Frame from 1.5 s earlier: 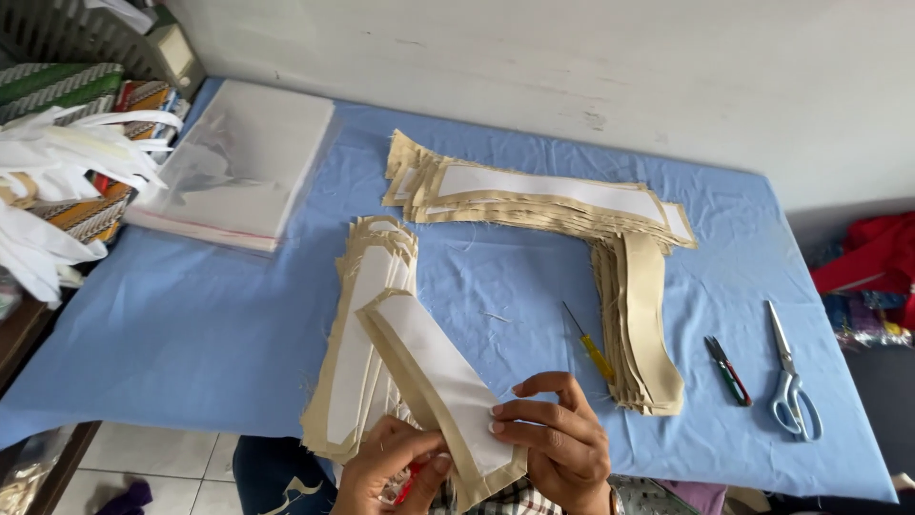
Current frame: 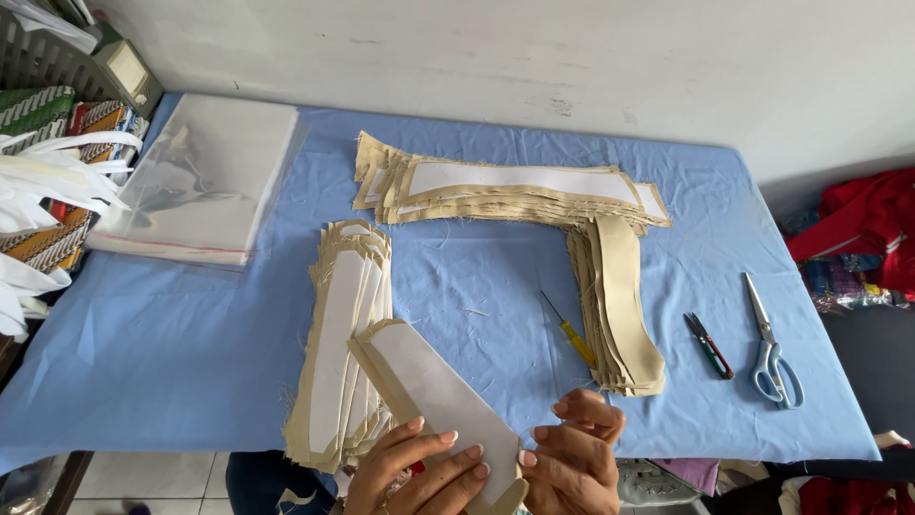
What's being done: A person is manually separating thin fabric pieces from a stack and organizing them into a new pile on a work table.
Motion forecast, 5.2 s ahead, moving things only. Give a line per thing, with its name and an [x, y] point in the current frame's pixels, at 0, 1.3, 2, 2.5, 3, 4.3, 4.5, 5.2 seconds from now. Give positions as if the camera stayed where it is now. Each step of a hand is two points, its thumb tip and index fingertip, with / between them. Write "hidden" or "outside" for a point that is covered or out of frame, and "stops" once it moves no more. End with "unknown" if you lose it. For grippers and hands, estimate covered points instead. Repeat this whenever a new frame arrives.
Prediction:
beige fabric collar piece with white interfacing: [436, 408] [509, 451] [487, 477] [482, 484] [472, 462] [470, 454] [470, 455] [467, 435]
left hand: [479, 476]/[484, 470] [510, 448]/[496, 416] [467, 449]/[464, 487] [462, 439]/[467, 490] [453, 432]/[479, 451] [450, 411]/[476, 413] [449, 412]/[472, 416] [481, 433]/[486, 398]
right hand: [530, 458]/[521, 463] [534, 404]/[511, 402] [508, 452]/[539, 454] [503, 435]/[501, 456] [470, 386]/[493, 429] [461, 418]/[464, 421] [451, 420]/[431, 390] [461, 388]/[470, 405]

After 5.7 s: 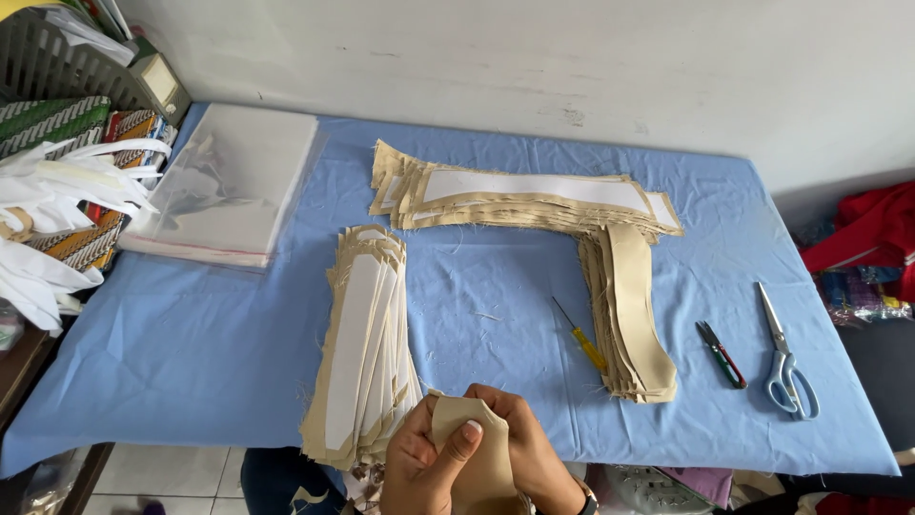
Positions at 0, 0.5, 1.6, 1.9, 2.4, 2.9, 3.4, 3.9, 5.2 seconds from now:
beige fabric collar piece with white interfacing: [479, 458] [470, 441] [470, 468] [436, 451] [484, 410] [508, 446] [481, 463] [471, 471] [474, 452]
left hand: [474, 426]/[470, 425] [472, 423]/[474, 407] [443, 423]/[448, 427] [378, 411]/[390, 410] [366, 444]/[355, 433] [479, 446]/[488, 412] [468, 467]/[482, 414] [463, 443]/[471, 417] [434, 387]/[446, 406]
right hand: [459, 426]/[476, 436] [499, 419]/[497, 407] [483, 421]/[486, 429] [467, 441]/[470, 416] [549, 375]/[572, 344] [514, 413]/[525, 410] [495, 444]/[509, 423] [507, 432]/[484, 420] [471, 401]/[481, 428]

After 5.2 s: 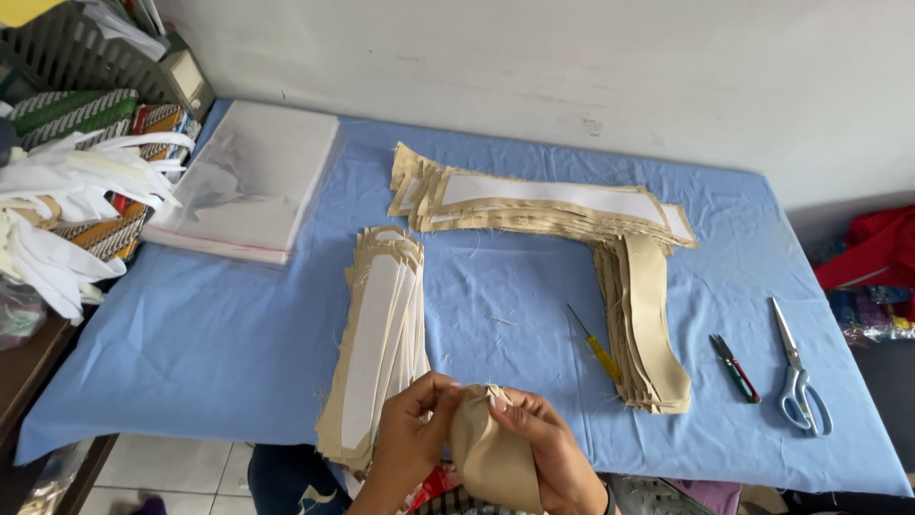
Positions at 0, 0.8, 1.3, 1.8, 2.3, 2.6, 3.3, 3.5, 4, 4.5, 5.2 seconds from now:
beige fabric collar piece with white interfacing: [493, 451] [494, 443] [492, 446] [491, 444] [458, 429] [470, 432] [465, 446] [466, 451] [473, 458] [462, 458] [470, 460]
yellow-handled screwdriver: [595, 345] [595, 345] [595, 345] [595, 345] [592, 340] [582, 341] [499, 437] [504, 445] [502, 447] [500, 450] [506, 458]
left hand: [454, 385]/[464, 404] [465, 421]/[458, 391] [465, 412]/[468, 399] [490, 422]/[477, 413] [404, 402]/[420, 395] [398, 389]/[419, 380] [457, 420]/[460, 395] [468, 420]/[468, 408] [494, 433]/[449, 463] [470, 418]/[478, 413] [492, 430]/[485, 440]
right hand: [492, 400]/[501, 427] [491, 392]/[490, 421] [497, 396]/[485, 413] [509, 398]/[506, 442] [585, 351]/[604, 336] [582, 356]/[587, 349] [513, 446]/[507, 439] [514, 449]/[510, 443] [515, 459]/[507, 461] stops

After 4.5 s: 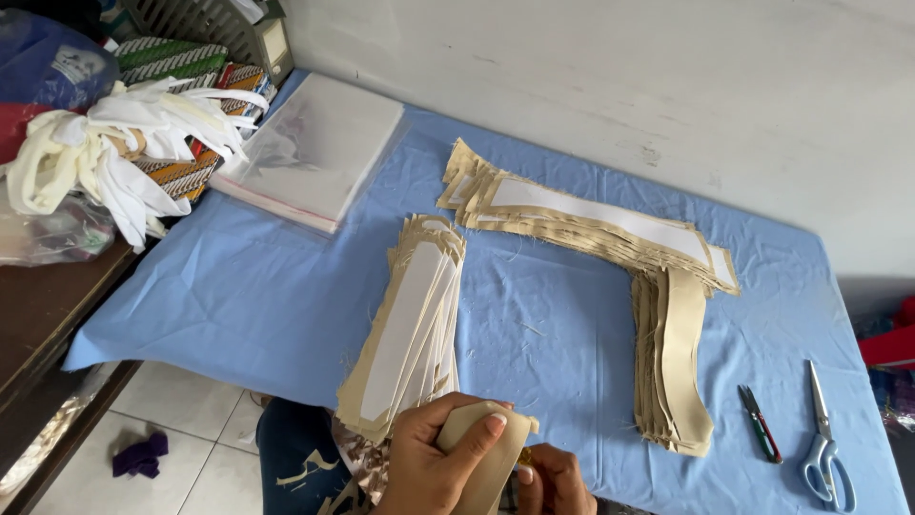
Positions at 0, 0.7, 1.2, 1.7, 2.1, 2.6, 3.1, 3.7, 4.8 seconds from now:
beige fabric collar piece with white interfacing: [488, 458] [492, 461] [491, 452] [495, 466] [488, 453] [494, 462] [455, 434] [485, 460] [512, 424]
yellow-handled screwdriver: [523, 458] [527, 467] [524, 461] [525, 473] [522, 462] [557, 439] [584, 420] [590, 377] [590, 377]
left hand: [502, 420]/[508, 418] [520, 436]/[510, 446] [501, 417]/[510, 413] [513, 432]/[495, 457] [500, 417]/[488, 441] [516, 432]/[479, 457] [452, 398]/[415, 443] [475, 423]/[491, 424] [418, 423]/[421, 436]
right hand: [530, 465]/[523, 468] [533, 470]/[528, 472] [529, 466]/[526, 467] [532, 475]/[523, 478] [525, 469]/[520, 469] [518, 473]/[514, 467] [567, 408]/[564, 406] [534, 437]/[518, 410] [631, 392]/[626, 391]

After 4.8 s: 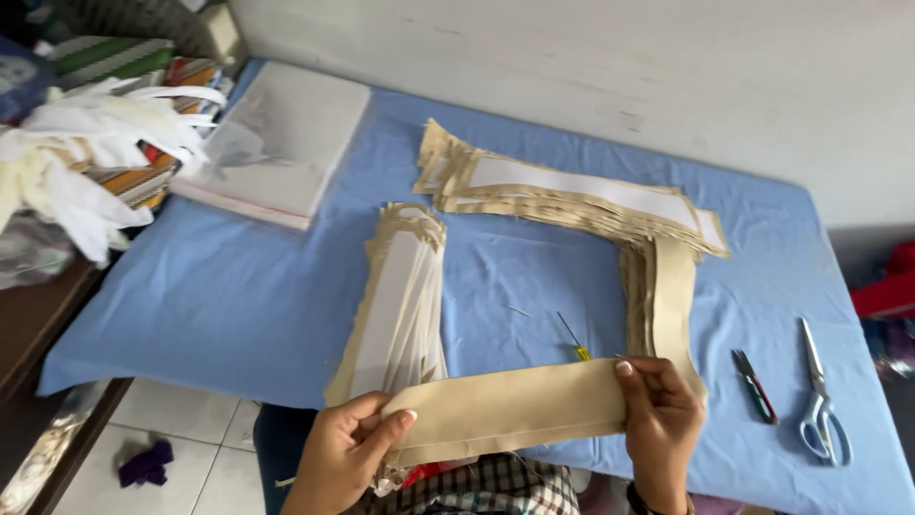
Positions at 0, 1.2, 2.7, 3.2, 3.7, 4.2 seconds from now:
beige fabric collar piece with white interfacing: [508, 408] [693, 315] [680, 319] stops
yellow-handled screwdriver: [579, 348] [579, 348] [579, 348] [606, 358] stops
left hand: [409, 416]/[414, 428] [329, 411]/[360, 365] [434, 456]/[473, 422] [351, 395]/[345, 398] [361, 400]/[360, 417] [366, 406]/[362, 397]
right hand: [625, 366]/[621, 365] [704, 336]/[698, 320] [490, 446]/[478, 424] [611, 376]/[615, 365] [604, 376]/[615, 361] [602, 375]/[614, 361]

